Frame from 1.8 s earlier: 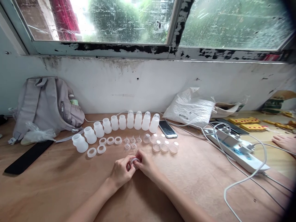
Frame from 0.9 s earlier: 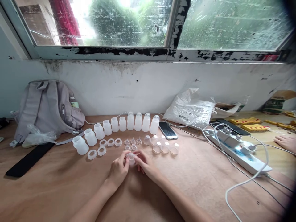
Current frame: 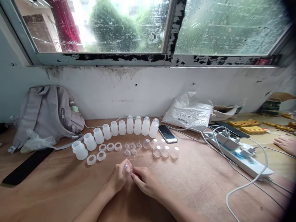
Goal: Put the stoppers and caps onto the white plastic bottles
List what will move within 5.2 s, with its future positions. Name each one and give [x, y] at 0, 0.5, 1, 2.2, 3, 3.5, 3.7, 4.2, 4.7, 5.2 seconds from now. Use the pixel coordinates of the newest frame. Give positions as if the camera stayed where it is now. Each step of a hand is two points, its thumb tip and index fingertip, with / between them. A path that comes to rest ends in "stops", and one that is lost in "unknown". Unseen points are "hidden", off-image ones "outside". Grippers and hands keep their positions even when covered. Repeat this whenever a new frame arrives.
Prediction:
white plastic bottle: [122, 128] [122, 128] [122, 128] [121, 159] [126, 162] [126, 164] [126, 164] [125, 166] [130, 169] [128, 168]
white screw ring with teat: [128, 168] [128, 168] [130, 166] [137, 151] [139, 155] [137, 159] [136, 159] [135, 163] [137, 165] [138, 165]
left hand: [131, 164]/[130, 171] [127, 161]/[129, 168] [130, 162]/[132, 164] [118, 152]/[119, 148] [128, 167]/[126, 154] [126, 168]/[128, 154] [125, 168]/[128, 155] [125, 169]/[129, 156] [132, 175]/[132, 160] [125, 169]/[132, 161]
right hand: [133, 174]/[139, 181] [132, 172]/[135, 180] [135, 165]/[137, 172] [143, 153]/[142, 157] [146, 156]/[144, 154] [144, 158]/[141, 157] [143, 158]/[142, 158] [142, 156]/[146, 169] [140, 161]/[137, 156] [136, 164]/[136, 163]

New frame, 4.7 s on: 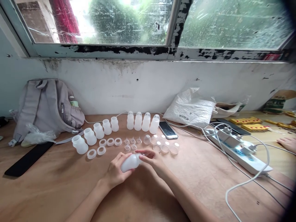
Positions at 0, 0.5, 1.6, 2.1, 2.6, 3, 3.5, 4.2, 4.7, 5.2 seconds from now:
white plastic bottle: [129, 163] [128, 162] [130, 163] [128, 162] [123, 159] [124, 159] [125, 162] [130, 159] [129, 160] [125, 132]
white screw ring with teat: [137, 159] [138, 159] [139, 161] [139, 158] [135, 153] [136, 155] [138, 158] [138, 153] [129, 151] [121, 124]
clear dome cap: [157, 147] [157, 147] [157, 147] [157, 147] [144, 148] [140, 152] [142, 157] [142, 150] [129, 148] [119, 122]
left hand: [132, 168]/[132, 154] [125, 163]/[132, 156] [127, 165]/[133, 157] [130, 167]/[131, 154] [128, 161]/[127, 153] [129, 162]/[128, 154] [131, 166]/[129, 157] [133, 164]/[133, 151] [133, 166]/[128, 149] [125, 127]/[122, 121]
right hand: [140, 155]/[137, 151] [136, 159]/[136, 157] [137, 157]/[138, 161] [156, 144]/[156, 140] [150, 146]/[147, 142] [145, 149]/[142, 147] [144, 151]/[142, 153] [145, 148]/[142, 142] [150, 145]/[145, 144] [148, 145]/[144, 146]

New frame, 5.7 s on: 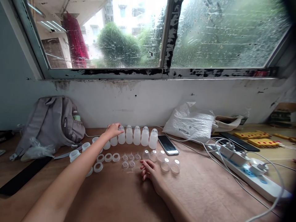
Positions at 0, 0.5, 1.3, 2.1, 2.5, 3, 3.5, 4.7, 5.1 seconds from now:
white screw ring: [116, 157] [116, 157] [116, 157] [116, 158] [126, 170] [131, 174] [134, 179] [117, 163] [108, 161]
clear silicone teat: [132, 164] [132, 164] [132, 164] [132, 165] [136, 173] [133, 173] [133, 174] [112, 164] [112, 163]
left hand: [123, 131]/[122, 127] [122, 131]/[121, 127] [124, 131]/[122, 127] [118, 162]/[120, 160] [123, 169]/[125, 167] [128, 175]/[129, 170] [133, 181]/[133, 176] [119, 167]/[117, 161] [109, 159]/[109, 161]
right hand: [143, 161]/[141, 163] [142, 160]/[140, 162] [141, 160]/[140, 163] [133, 173]/[129, 164] [137, 174]/[135, 172] [134, 178]/[132, 170] [135, 179]/[138, 180] [131, 164]/[128, 158] [114, 140]/[112, 134]

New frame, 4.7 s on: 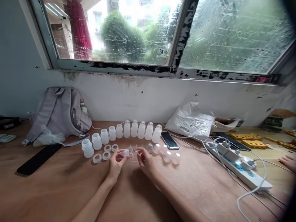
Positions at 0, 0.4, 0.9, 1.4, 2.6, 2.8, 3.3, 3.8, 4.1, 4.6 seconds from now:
white plastic bottle: [119, 131] [119, 131] [137, 156] [140, 163] [141, 165] [140, 165] [143, 171] [137, 179] [136, 187] [139, 176]
white screw ring: [125, 153] [117, 151] [124, 153] [130, 157] [133, 160] [133, 161] [133, 161] [130, 166] [128, 170] [136, 159]
clear silicone teat: [120, 154] [120, 153] [127, 155] [128, 159] [129, 160] [128, 161] [130, 158] [127, 162] [125, 166] [134, 154]
left hand: [128, 156]/[125, 151] [118, 149]/[117, 150] [123, 152]/[123, 154] [130, 158]/[129, 158] [135, 165]/[132, 154] [134, 164]/[130, 154] [135, 166]/[132, 155] [133, 163]/[135, 157] [135, 167]/[135, 171] [137, 166]/[139, 160]
right hand: [138, 154]/[135, 149] [120, 133]/[119, 127] [140, 149]/[139, 148] [138, 170]/[139, 156] [145, 169]/[139, 157] [145, 170]/[138, 157] [140, 177]/[136, 164] [135, 182]/[131, 173] [129, 187]/[129, 183] [140, 165]/[131, 166]

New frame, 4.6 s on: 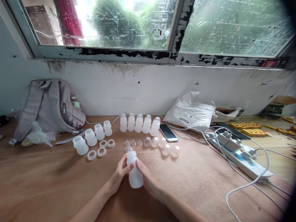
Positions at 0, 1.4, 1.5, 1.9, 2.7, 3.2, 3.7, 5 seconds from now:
white plastic bottle: [135, 173] [129, 166] [129, 166] [130, 168] [133, 164] [133, 162] [134, 164] [117, 126]
white screw ring: [131, 156] [138, 156] [139, 157] [140, 158] [140, 157] [134, 155] [134, 155] [116, 120]
clear silicone teat: [130, 150] [142, 153] [142, 154] [143, 156] [143, 153] [135, 151] [134, 151] [115, 116]
clear dome cap: [166, 150] [144, 151] [144, 153] [144, 156] [143, 153] [135, 152] [134, 152] [115, 117]
left hand: [133, 163]/[135, 156] [135, 165]/[134, 157] [135, 166]/[134, 157] [136, 167]/[136, 158] [137, 167]/[135, 158] [135, 167]/[134, 157] [136, 158]/[132, 144] [119, 125]/[115, 116]
right hand: [136, 161]/[127, 162] [150, 149]/[147, 147] [148, 150]/[146, 148] [147, 152]/[145, 151] [145, 153]/[143, 148] [140, 164]/[140, 147] [144, 158]/[143, 147] [140, 160]/[136, 155]

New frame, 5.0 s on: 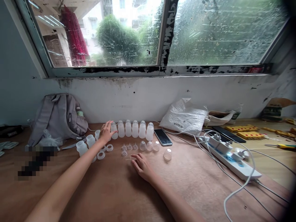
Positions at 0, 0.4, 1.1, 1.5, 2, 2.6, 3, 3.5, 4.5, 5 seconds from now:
white plastic bottle: [106, 134] [106, 134] [106, 134] [106, 134] [106, 134] [106, 134] [106, 134] [106, 134] [114, 148] [128, 160]
white screw ring: [110, 147] [112, 152] [122, 156] [128, 162] [128, 163] [126, 160] [124, 162] [120, 158] [103, 149] [117, 153]
clear silicone teat: [124, 154] [124, 153] [130, 160] [131, 161] [127, 160] [127, 162] [125, 164] [120, 159] [103, 149] [116, 154]
left hand: [116, 130]/[113, 122] [115, 154]/[115, 152] [119, 154]/[120, 153] [126, 162]/[125, 156] [128, 164]/[125, 159] [126, 161]/[127, 158] [125, 161]/[125, 161] [121, 156]/[120, 156] [102, 148]/[103, 143] [114, 153]/[113, 147]
right hand: [134, 161]/[131, 156] [125, 164]/[122, 156] [130, 161]/[128, 158] [129, 163]/[128, 158] [130, 163]/[132, 164] [129, 160]/[131, 161] [127, 160]/[127, 162] [128, 156]/[126, 153] [118, 147]/[118, 145] [124, 168]/[127, 156]

